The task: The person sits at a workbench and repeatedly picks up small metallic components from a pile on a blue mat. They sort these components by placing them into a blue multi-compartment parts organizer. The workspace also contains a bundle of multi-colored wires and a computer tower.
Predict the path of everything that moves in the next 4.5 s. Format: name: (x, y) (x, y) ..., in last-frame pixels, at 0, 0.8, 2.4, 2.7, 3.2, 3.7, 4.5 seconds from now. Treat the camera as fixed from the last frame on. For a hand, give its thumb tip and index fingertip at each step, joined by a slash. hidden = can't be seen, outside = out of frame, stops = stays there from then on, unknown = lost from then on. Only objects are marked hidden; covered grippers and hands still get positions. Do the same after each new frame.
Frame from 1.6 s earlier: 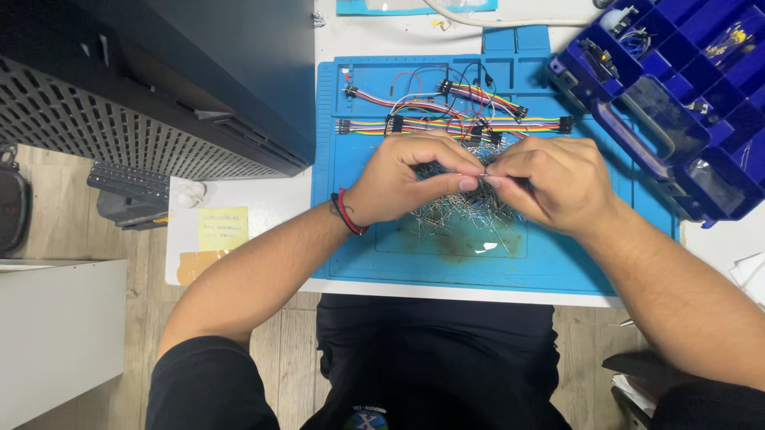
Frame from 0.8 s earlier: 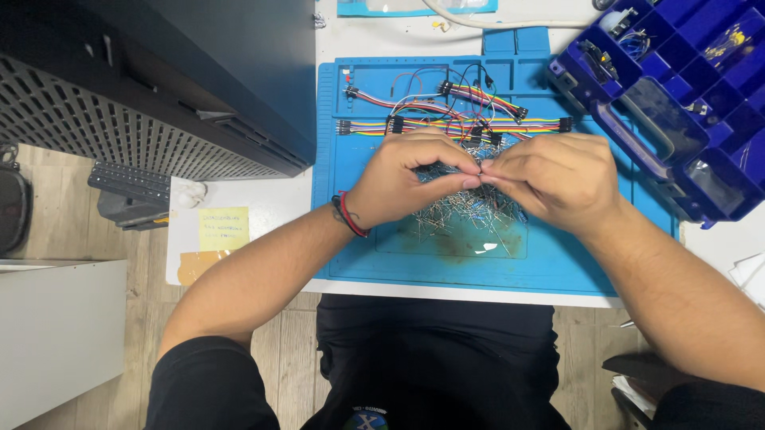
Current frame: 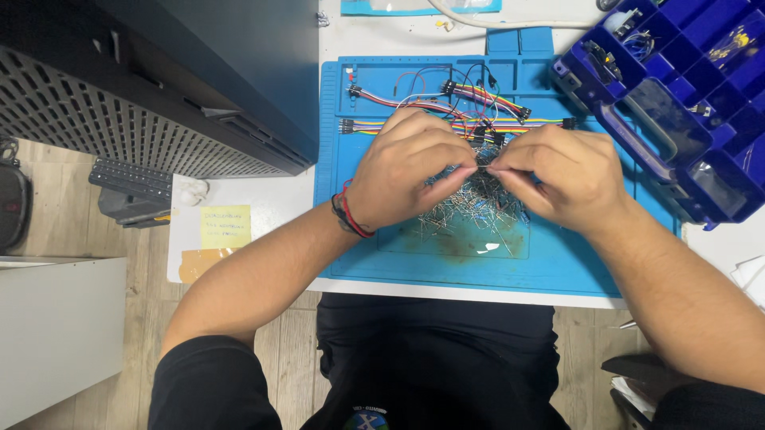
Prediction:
small resistor with wire leads: (483, 167) (490, 168) hidden outside hidden hidden hidden
left hand: (469, 164)/(471, 164) (474, 166)/(475, 165) (474, 162)/(472, 149) (476, 162)/(474, 148) (477, 162)/(472, 149) (467, 192)/(477, 168) (455, 178)/(457, 175)
right hand: (495, 162)/(497, 167) (492, 164)/(502, 159) outside outside outside (552, 133)/(553, 115) (494, 169)/(508, 174)

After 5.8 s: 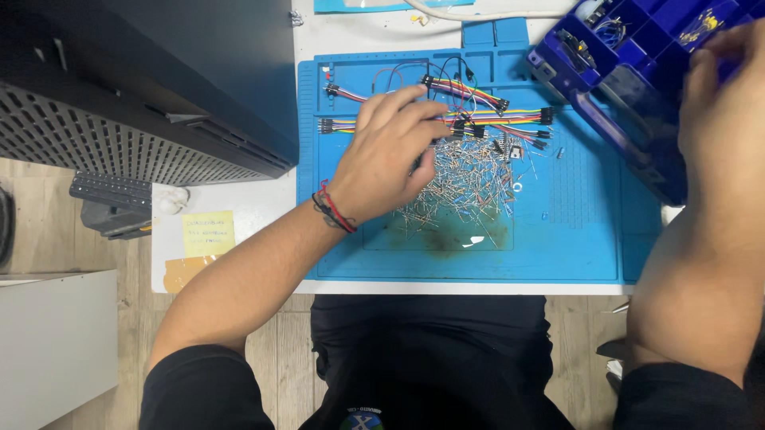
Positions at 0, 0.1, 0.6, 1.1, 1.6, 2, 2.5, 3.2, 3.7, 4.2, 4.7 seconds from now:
small resistor with wire leads: hidden hidden hidden hidden hidden hidden (464, 158) (458, 162) (461, 159) (463, 167) (454, 173)
left hand: (429, 148)/(444, 138) (429, 144)/(443, 124) (377, 138)/(408, 106) (439, 176)/(433, 171) (436, 155)/(429, 166) (441, 168)/(439, 165) (454, 175)/(449, 158) (455, 161)/(452, 159) (449, 162)/(450, 156) (458, 170)/(456, 170) (448, 176)/(440, 181)
right hand: (708, 55)/(714, 46) (706, 58)/(711, 49) (618, 59)/(621, 42) (470, 176)/(467, 158) (464, 167)/(468, 165) (467, 168)/(472, 164) (472, 152)/(477, 150) (457, 167)/(466, 151) (471, 156)/(476, 153) (468, 162)/(475, 158) (464, 164)/(466, 167)

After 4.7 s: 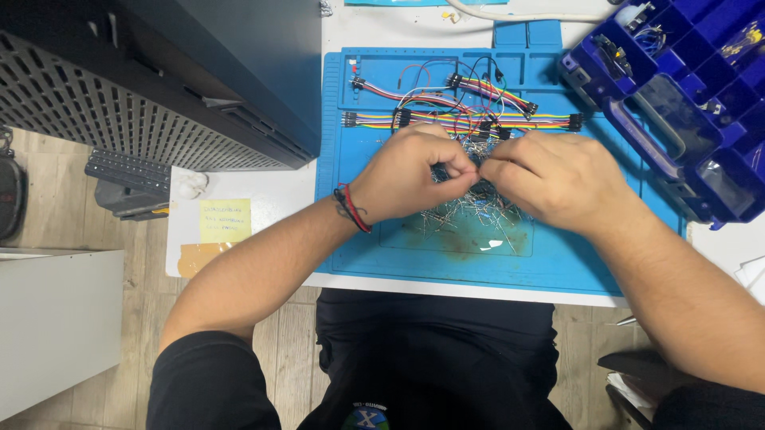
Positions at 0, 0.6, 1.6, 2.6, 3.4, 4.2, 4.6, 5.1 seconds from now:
small resistor with wire leads: (479, 174) hidden (490, 161) (491, 177) (489, 171) hidden hidden hidden
left hand: (473, 177)/(465, 181) (461, 159)/(448, 173) (484, 166)/(479, 159) (484, 179)/(477, 178) (483, 169)/(488, 170) (481, 173)/(483, 171) (459, 154)/(479, 154) (450, 157)/(444, 162)
right hand: (490, 166)/(492, 170) (508, 160)/(515, 159) (498, 156)/(507, 159) (496, 173)/(503, 171) (494, 165)/(499, 165) outside (764, 33)/(757, 61) (493, 173)/(481, 149)

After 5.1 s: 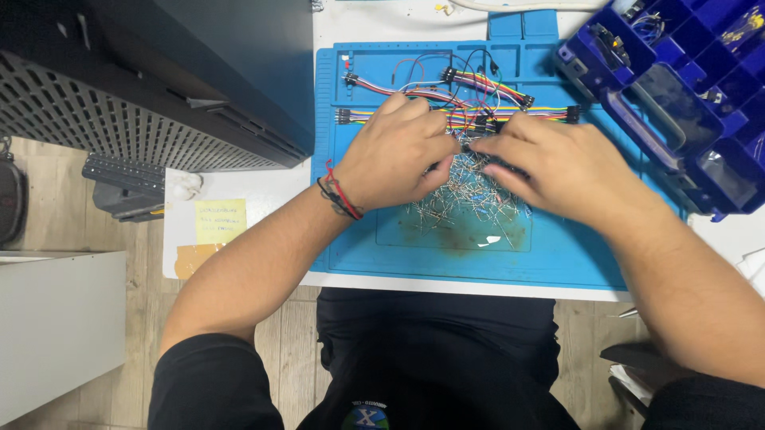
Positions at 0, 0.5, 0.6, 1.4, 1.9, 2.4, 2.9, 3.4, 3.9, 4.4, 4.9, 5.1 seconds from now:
small resistor with wire leads: hidden hidden hidden (479, 158) (478, 163) (480, 160) (494, 153) (481, 151) (482, 157) stops
left hand: (447, 152)/(441, 157) (445, 155)/(440, 157) (454, 161)/(447, 157) (471, 158)/(478, 156) (471, 154)/(479, 149) (467, 152)/(476, 150) (462, 143)/(471, 141) (462, 144)/(480, 144) (472, 156)/(480, 146) (475, 161)/(476, 156) stops
right hand: (491, 167)/(478, 143) (480, 160)/(492, 164) (480, 160)/(491, 162) (482, 158)/(484, 151) (483, 156)/(486, 155) (486, 154)/(487, 157) (503, 144)/(505, 144) (482, 150)/(485, 143) (487, 151)/(488, 152) (486, 158)/(490, 153) (489, 157)/(494, 158) (491, 155)/(496, 156)

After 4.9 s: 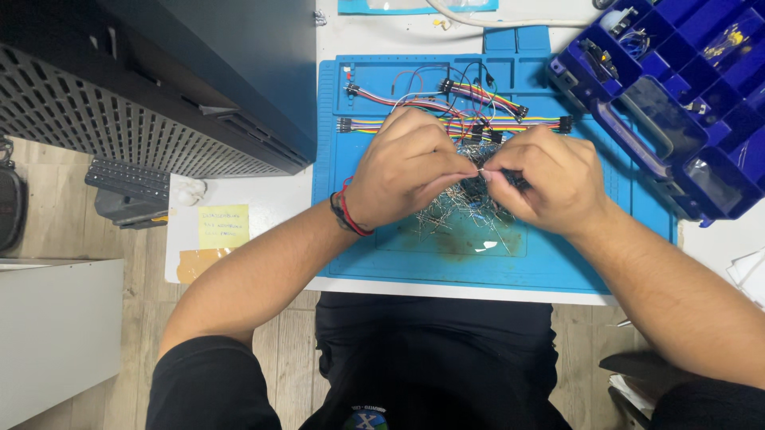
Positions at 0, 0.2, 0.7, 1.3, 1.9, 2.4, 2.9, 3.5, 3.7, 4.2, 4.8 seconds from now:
small resistor with wire leads: (480, 171) (481, 168) (495, 150) hidden hidden hidden hidden hidden hidden hidden hidden
left hand: (471, 168)/(474, 168) (470, 167)/(471, 166) (462, 154)/(461, 153) (469, 158)/(461, 158) (461, 161)/(459, 159) (458, 179)/(452, 169) (458, 170)/(451, 167) (486, 191)/(485, 175) (486, 191)/(490, 175) (474, 170)/(475, 170) (473, 168)/(480, 166)
right hand: (485, 165)/(490, 166) (487, 164)/(492, 165) (506, 141)/(519, 144) outside (744, 38)/(724, 40) (484, 184)/(480, 159) (483, 169)/(491, 170) (496, 171)/(494, 168) (495, 174)/(495, 171) (480, 181)/(495, 166) (490, 167)/(491, 168)

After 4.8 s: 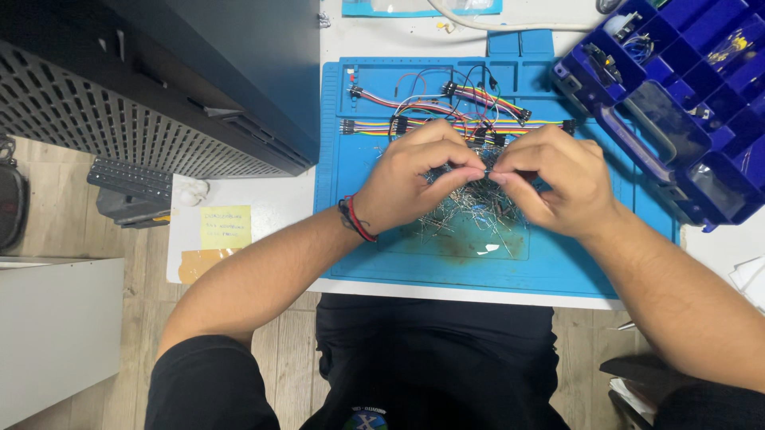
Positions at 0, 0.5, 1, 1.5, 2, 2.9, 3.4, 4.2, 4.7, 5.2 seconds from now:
left hand: (477, 170)/(484, 168) (476, 169)/(481, 165) (482, 181)/(488, 183) (483, 183)/(483, 184) (478, 181)/(485, 181) (476, 171)/(477, 164) (466, 153)/(460, 158) (461, 173)/(473, 160) (465, 186)/(462, 180) (466, 181)/(463, 174)
right hand: (494, 169)/(495, 170) (488, 171)/(493, 170) (482, 184)/(491, 182) (489, 176)/(497, 173) (488, 178)/(494, 182) (486, 167)/(490, 170) (696, 76)/(673, 80) outside (505, 182)/(497, 164) (495, 183)/(498, 174)

